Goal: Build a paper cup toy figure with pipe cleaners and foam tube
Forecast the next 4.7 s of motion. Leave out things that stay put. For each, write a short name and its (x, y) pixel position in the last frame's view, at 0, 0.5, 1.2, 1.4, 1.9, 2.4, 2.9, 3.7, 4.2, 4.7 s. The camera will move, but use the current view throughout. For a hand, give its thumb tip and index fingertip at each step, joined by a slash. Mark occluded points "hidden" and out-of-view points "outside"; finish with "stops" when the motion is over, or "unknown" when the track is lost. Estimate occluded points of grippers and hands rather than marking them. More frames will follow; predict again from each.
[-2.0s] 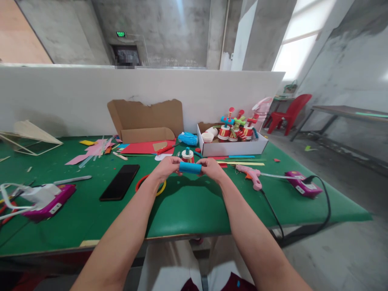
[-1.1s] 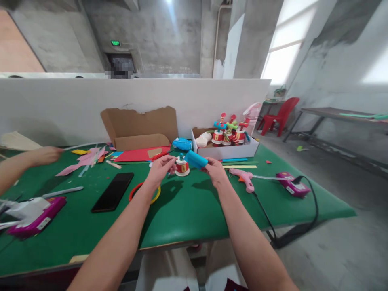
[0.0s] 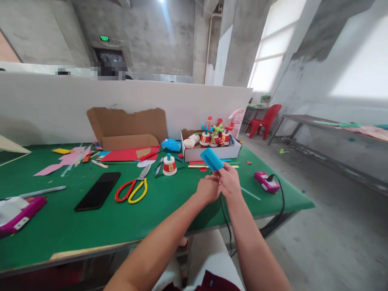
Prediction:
blue rolled foam tube: (212, 159) (188, 171) (166, 161) (167, 162) (169, 164) stops
pink hot glue gun: (216, 175) (217, 186) (220, 176) (219, 176) (214, 174) (206, 176) (205, 170) (185, 175) stops
left hand: (217, 187)/(219, 185) (174, 174)/(183, 166) (165, 162)/(165, 162) (165, 162)/(165, 163) (167, 167)/(168, 166) stops
right hand: (215, 163)/(216, 165) (196, 170)/(193, 171) (215, 178)/(221, 189) (212, 180)/(219, 188) (210, 181)/(212, 178) (201, 181)/(204, 180) (203, 176)/(203, 172) (183, 184)/(182, 174) stops

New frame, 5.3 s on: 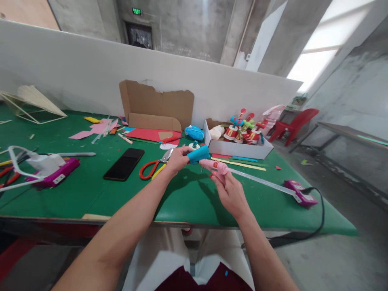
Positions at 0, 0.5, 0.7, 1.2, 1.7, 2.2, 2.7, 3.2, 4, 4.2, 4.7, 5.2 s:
pink hot glue gun: (216, 167) (219, 166) (221, 166) (224, 164) (228, 163) (228, 163) (225, 163) (218, 166) (212, 168) (212, 168) (215, 166) (219, 166)
right hand: (214, 176)/(213, 163) (217, 175)/(217, 164) (219, 175)/(218, 164) (222, 174)/(221, 166) (226, 172)/(226, 162) (225, 171)/(226, 161) (223, 172)/(224, 161) (216, 175)/(216, 165) (211, 177)/(210, 167) (211, 177)/(209, 167) (214, 175)/(213, 167) (218, 174)/(218, 165)

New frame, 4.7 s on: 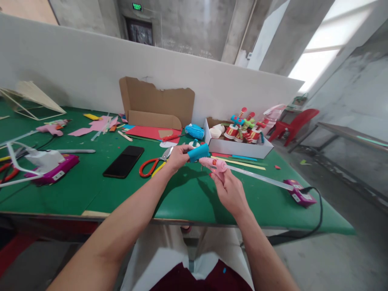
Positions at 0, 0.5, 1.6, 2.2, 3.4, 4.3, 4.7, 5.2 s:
blue rolled foam tube: (198, 152) (198, 152) (198, 151) (198, 151) (198, 152) (195, 149) (195, 149) (197, 141)
pink hot glue gun: (215, 165) (219, 164) (220, 164) (223, 162) (234, 163) (259, 177) (249, 171) (250, 172)
left hand: (196, 154)/(198, 153) (195, 154)/(196, 152) (195, 154)/(197, 152) (195, 154)/(197, 152) (199, 151)/(196, 153) (196, 151)/(192, 151) (195, 151)/(191, 152) (199, 143)/(194, 144)
right hand: (214, 174)/(213, 165) (218, 172)/(218, 164) (218, 172)/(218, 164) (220, 171)/(221, 161) (232, 167)/(228, 171) (252, 178)/(257, 185) (248, 173)/(251, 182) (224, 169)/(216, 164)

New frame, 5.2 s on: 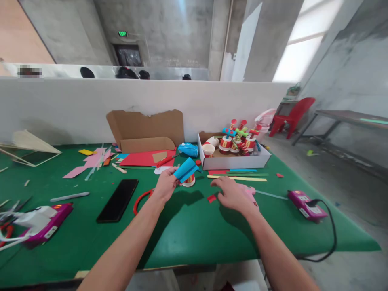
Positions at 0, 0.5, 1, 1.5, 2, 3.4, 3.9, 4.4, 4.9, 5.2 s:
blue rolled foam tube: (186, 170) (186, 175) (189, 181) (189, 183) (197, 171) (185, 186) (186, 188) (190, 187) (191, 185) (191, 188)
left hand: (187, 173)/(184, 172) (187, 176)/(184, 177) (189, 181)/(187, 182) (190, 184)/(188, 186) (186, 175)/(184, 171) (179, 179)/(180, 177) (182, 181)/(183, 178) (184, 184)/(185, 180) (179, 174)/(179, 171) (182, 181)/(184, 177)
right hand: (220, 193)/(210, 187) (212, 173)/(209, 169) (200, 180)/(201, 172) (196, 185)/(195, 185) (200, 176)/(200, 176) (195, 180)/(192, 177) (194, 180)/(193, 186) (197, 180)/(194, 184) stops

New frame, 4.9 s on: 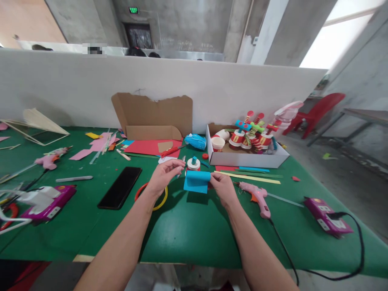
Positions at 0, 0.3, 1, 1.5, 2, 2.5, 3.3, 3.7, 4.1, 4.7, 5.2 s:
blue rolled foam tube: (198, 181) (197, 184) (192, 186) (192, 186) (193, 184) (194, 182) (195, 180) (192, 169) (203, 175) (199, 173) (200, 177)
left hand: (185, 168)/(186, 165) (188, 176)/(190, 171) (184, 183)/(183, 183) (183, 183)/(184, 184) (185, 185)/(187, 185) (189, 181)/(189, 180) (191, 180)/(191, 177) (189, 172)/(186, 170) (201, 178)/(194, 177) (194, 177)/(192, 179) (185, 168)/(186, 167)
right hand: (205, 175)/(202, 179) (205, 177)/(201, 182) (202, 178)/(200, 185) (196, 183)/(200, 187) (200, 180)/(202, 186) (202, 178)/(202, 179) (205, 180)/(204, 177) (217, 166)/(205, 162) (197, 173)/(200, 159) (195, 175)/(196, 168) (196, 183)/(195, 170)

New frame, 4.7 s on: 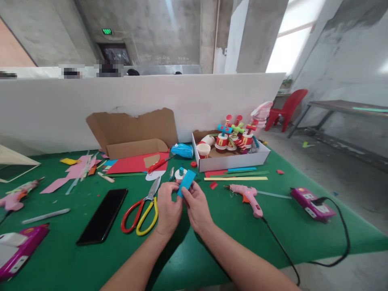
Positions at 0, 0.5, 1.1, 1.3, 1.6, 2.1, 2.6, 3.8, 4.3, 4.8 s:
blue rolled foam tube: (186, 184) (188, 187) (182, 190) (179, 186) (183, 189) (182, 196) (183, 197) (185, 183) (183, 182) (187, 186)
left hand: (182, 188)/(180, 191) (171, 181)/(172, 180) (171, 188)/(174, 186) (167, 184)/(169, 183) (172, 187)/(173, 185) (182, 193)/(183, 192) (182, 195)/(185, 187) (171, 184)/(179, 180) (181, 184)/(179, 190) (187, 189)/(185, 191)
right hand: (182, 187)/(182, 179) (185, 195)/(182, 181) (189, 190)/(185, 179) (198, 181)/(191, 175) (195, 186)/(189, 181) (193, 191)/(185, 186) (194, 191)/(187, 191) (194, 180)/(197, 187) (191, 182)/(191, 186) (186, 188)/(191, 193)

